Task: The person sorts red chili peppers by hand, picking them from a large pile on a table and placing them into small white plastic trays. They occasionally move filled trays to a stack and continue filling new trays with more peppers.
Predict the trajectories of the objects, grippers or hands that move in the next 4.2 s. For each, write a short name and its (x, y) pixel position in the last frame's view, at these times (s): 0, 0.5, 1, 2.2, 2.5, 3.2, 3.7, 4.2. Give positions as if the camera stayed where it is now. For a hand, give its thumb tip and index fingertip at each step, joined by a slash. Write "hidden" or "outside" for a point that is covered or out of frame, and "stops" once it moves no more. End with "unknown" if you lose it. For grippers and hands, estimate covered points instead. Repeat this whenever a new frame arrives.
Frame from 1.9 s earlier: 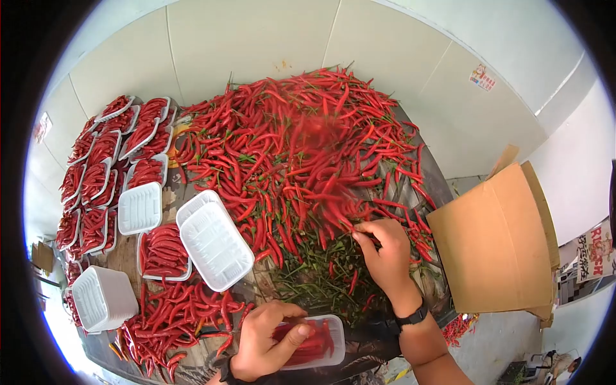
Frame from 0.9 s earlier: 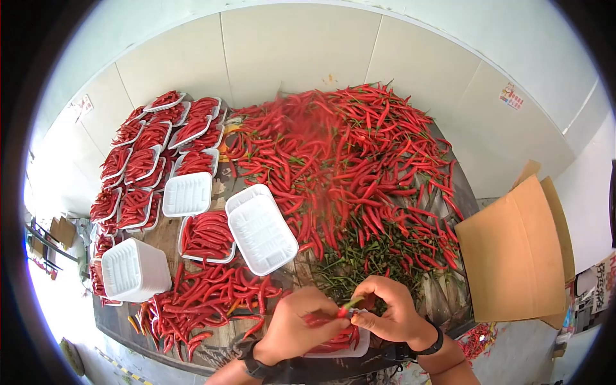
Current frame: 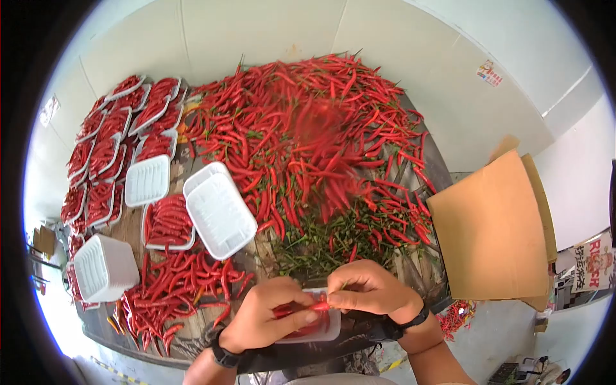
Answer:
small red chili pepper: hidden hidden hidden hidden (377, 206) (520, 224) hidden hidden
left hand: (315, 318)/(312, 307) (314, 314)/(310, 304) (316, 313)/(312, 302) (307, 299)/(297, 281) (308, 301)/(298, 282) (308, 300)/(300, 281) (307, 298)/(300, 279) (305, 292)/(297, 275)
right hand: (329, 300)/(330, 309) (323, 295)/(336, 304) (383, 326)/(362, 299) (353, 238)/(363, 230) (377, 209)/(382, 203) (513, 240)/(521, 238) (512, 220)/(517, 214) (389, 227)/(414, 195)

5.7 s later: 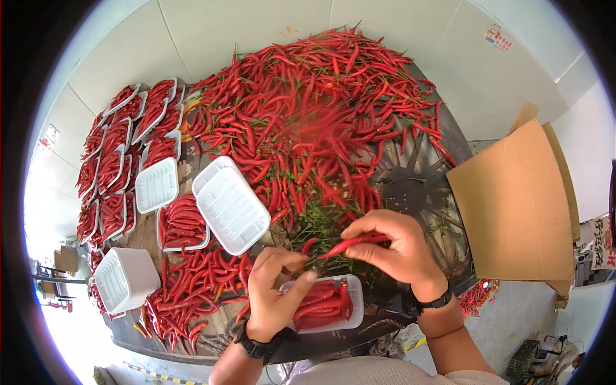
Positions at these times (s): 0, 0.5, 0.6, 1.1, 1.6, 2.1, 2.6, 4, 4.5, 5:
red chili pepper: (354, 243) (315, 253) (316, 254) (309, 268) (311, 279) (306, 290) (317, 283) (344, 300) stops
slender red chili pepper: hidden hidden hidden hidden hidden hidden hidden (378, 240) (375, 239) (361, 230)
left hand: (314, 274)/(305, 264) (311, 275)/(305, 263) (310, 274)/(304, 263) (312, 274)/(303, 263) (320, 285)/(311, 273) (327, 294)/(322, 284) (325, 288)/(324, 277) (299, 263)/(298, 258) (301, 264)/(300, 259) (306, 267)/(302, 262)
right hand: (348, 250)/(346, 234) (329, 263)/(333, 241) (328, 260)/(335, 242) (324, 269)/(325, 259) (323, 279)/(327, 269) (346, 276)/(346, 270) (332, 285)/(321, 268) (353, 295)/(354, 284) (386, 244)/(388, 228) (376, 242)/(379, 228)

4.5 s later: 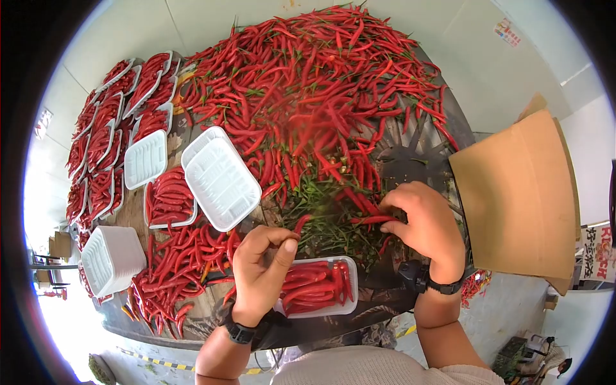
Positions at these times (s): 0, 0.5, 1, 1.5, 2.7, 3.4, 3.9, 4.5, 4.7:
slender red chili pepper: (373, 219) (360, 208) (600, 174) hidden hidden hidden hidden hidden hidden
long red chili pepper: (366, 203) (366, 203) (366, 203) (360, 202) (381, 237) (341, 283) stops
right hand: (385, 225)/(389, 208) (376, 221)/(379, 207) (586, 195)/(587, 191) (385, 214)/(397, 199) (389, 228)/(389, 199) (345, 283)/(339, 260) (380, 203)/(390, 191) (391, 213)/(397, 203) (391, 215)/(395, 203)

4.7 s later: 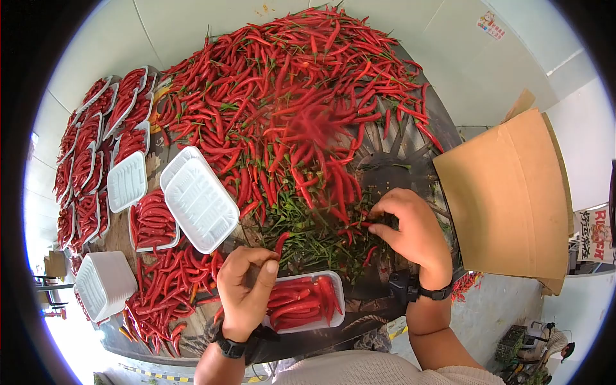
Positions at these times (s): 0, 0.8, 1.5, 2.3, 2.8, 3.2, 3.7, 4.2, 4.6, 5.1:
red chili pepper with orange end: (359, 224) (340, 247) (303, 269) (313, 271) (304, 277) (223, 259) hidden hidden hidden hidden
right hand: (373, 227)/(377, 214) (352, 243)/(354, 225) (319, 266)/(323, 254) (325, 256)/(335, 253) (329, 246)/(340, 245) (393, 188)/(403, 182) (321, 218)/(333, 208) (312, 273)/(314, 261) (307, 270)/(315, 260) (327, 268)/(328, 259)

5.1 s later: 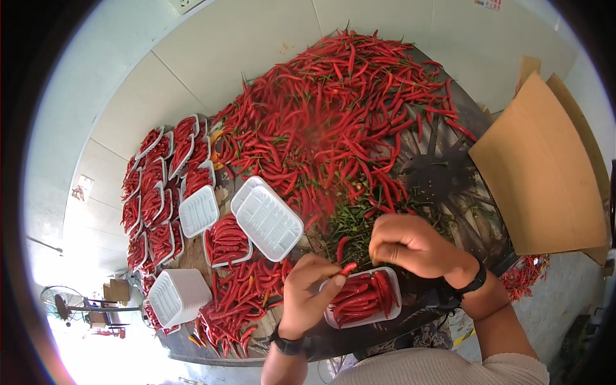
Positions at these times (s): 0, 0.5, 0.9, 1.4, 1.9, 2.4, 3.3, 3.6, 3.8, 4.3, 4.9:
red chili pepper: (345, 271) (353, 275) (362, 276) (367, 282) hidden hidden hidden hidden hidden hidden hidden
curved red chili pepper: (342, 247) (342, 247) (342, 247) (342, 247) (341, 247) (338, 264) (327, 263) (334, 266) (347, 274) (380, 295) hidden
left hand: (345, 280)/(342, 271) (357, 285)/(355, 276) (355, 283)/(354, 274) (323, 263)/(322, 254) (329, 264)/(327, 257) (340, 273)/(328, 262) (329, 272)/(329, 266) (332, 275)/(342, 272) (347, 281)/(351, 275) (334, 272)/(344, 270) (339, 272)/(347, 271)
right hand: (375, 258)/(376, 251) (362, 278)/(356, 258) (385, 277)/(380, 264) (375, 285)/(374, 276) (363, 244)/(359, 238) (363, 261)/(360, 254) (378, 247)/(376, 236) (371, 246)/(365, 217) (353, 280)/(349, 266) (381, 287)/(378, 278) (381, 248)/(387, 239)

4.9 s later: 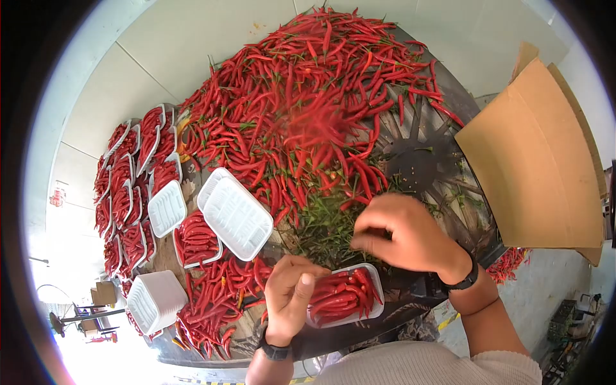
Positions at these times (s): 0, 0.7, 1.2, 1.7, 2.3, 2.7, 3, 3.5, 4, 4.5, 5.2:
red chili pepper: (375, 232) (317, 266) (319, 283) (317, 289) (317, 292) (325, 286) (331, 285) (360, 295) hidden hidden hidden
red chili pepper: hidden hidden hidden hidden hidden hidden hidden (366, 196) (367, 192) (340, 211) (332, 287)
left hand: (314, 275)/(322, 271) (317, 275)/(308, 261) (319, 285)/(323, 278) (334, 290)/(330, 279) (333, 296)/(332, 286) (333, 291)/(333, 279) (334, 290)/(336, 276) (318, 280)/(325, 269) (308, 279)/(321, 264) (317, 277)/(319, 263) (331, 287)/(325, 276)
right hand: (359, 246)/(366, 236) (338, 275)/(344, 267) (328, 280)/(329, 254) (332, 288)/(339, 272) (360, 226)/(366, 236) (352, 266)/(345, 243) (346, 292)/(346, 278) (371, 296)/(364, 287) (367, 201)/(378, 189) (353, 233)/(352, 223) (345, 302)/(338, 274)

